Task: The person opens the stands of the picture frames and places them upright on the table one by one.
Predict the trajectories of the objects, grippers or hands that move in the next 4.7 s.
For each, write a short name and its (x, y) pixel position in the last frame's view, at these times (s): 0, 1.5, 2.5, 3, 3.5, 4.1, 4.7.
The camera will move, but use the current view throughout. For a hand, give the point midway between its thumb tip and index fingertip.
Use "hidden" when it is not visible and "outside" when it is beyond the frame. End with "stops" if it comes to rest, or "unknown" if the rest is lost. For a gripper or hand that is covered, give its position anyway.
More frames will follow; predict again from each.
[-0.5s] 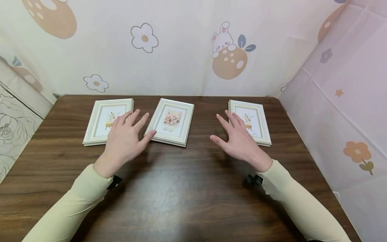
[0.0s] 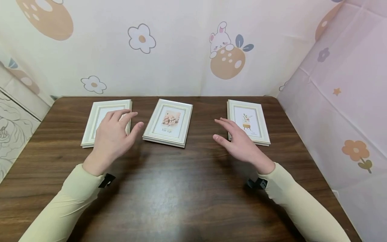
left hand: (143, 118) (107, 111) (92, 107) (90, 105) (95, 104) (99, 106) (96, 104)
right hand: (220, 128) (227, 133) (227, 137) (226, 141) (223, 152) (225, 151) (228, 147)

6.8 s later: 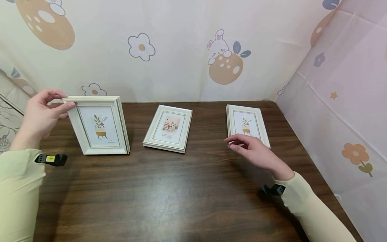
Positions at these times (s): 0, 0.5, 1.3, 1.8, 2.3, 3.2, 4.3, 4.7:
white picture frame with plant print: (99, 126) (99, 125) (101, 125) (108, 128) (117, 132) (136, 139) (141, 142) (139, 143)
left hand: (75, 101) (73, 101) (71, 99) (77, 98) (92, 99) (116, 100) (124, 101) (124, 102)
right hand: (234, 144) (231, 152) (230, 143) (222, 150) (213, 152) (187, 146) (157, 145) (157, 145)

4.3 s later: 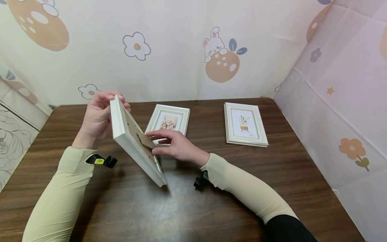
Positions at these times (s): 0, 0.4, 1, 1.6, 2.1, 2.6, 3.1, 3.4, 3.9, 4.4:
white picture frame with plant print: (137, 142) (135, 142) (133, 145) (130, 147) (130, 148) (132, 145) (129, 144) (126, 140) (116, 136) (109, 132)
left hand: (119, 101) (119, 102) (119, 104) (119, 107) (120, 107) (116, 106) (109, 108) (100, 108) (87, 107) (79, 106)
right hand: (154, 144) (154, 144) (158, 144) (160, 145) (160, 145) (174, 141) (193, 146) (201, 151) (211, 152) (214, 142)

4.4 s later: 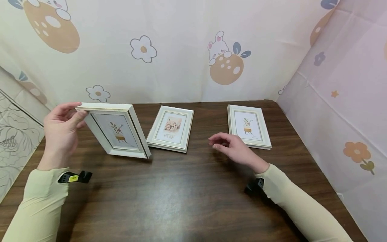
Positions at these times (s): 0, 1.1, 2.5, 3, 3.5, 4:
white picture frame with plant print: (116, 131) (106, 122) stops
left hand: (88, 106) (76, 103) (70, 102) (72, 101) (103, 108) (134, 121)

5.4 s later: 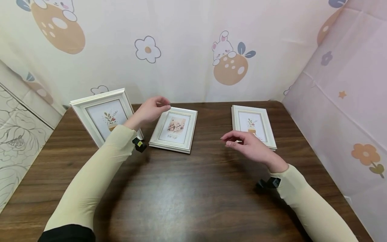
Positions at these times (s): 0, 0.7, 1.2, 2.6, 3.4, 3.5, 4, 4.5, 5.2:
left hand: (175, 105) (176, 102) (173, 107) (173, 106) (169, 102) (169, 102) (166, 101) (163, 103) (157, 105)
right hand: (231, 142) (230, 147) (229, 150) (232, 146) (233, 143) (234, 142) (235, 138) (236, 134) (236, 139)

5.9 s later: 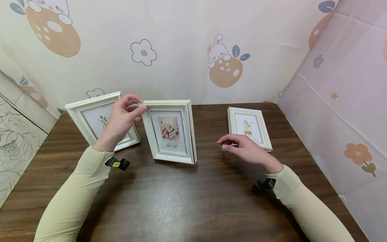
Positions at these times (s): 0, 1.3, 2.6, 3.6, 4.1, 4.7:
white picture frame with pink bouquet print: (170, 133) (172, 148) (169, 154) (165, 156) stops
left hand: (150, 105) (152, 112) (152, 115) stops
right hand: (226, 146) (212, 150) (190, 157) (199, 152) (203, 148) (201, 151)

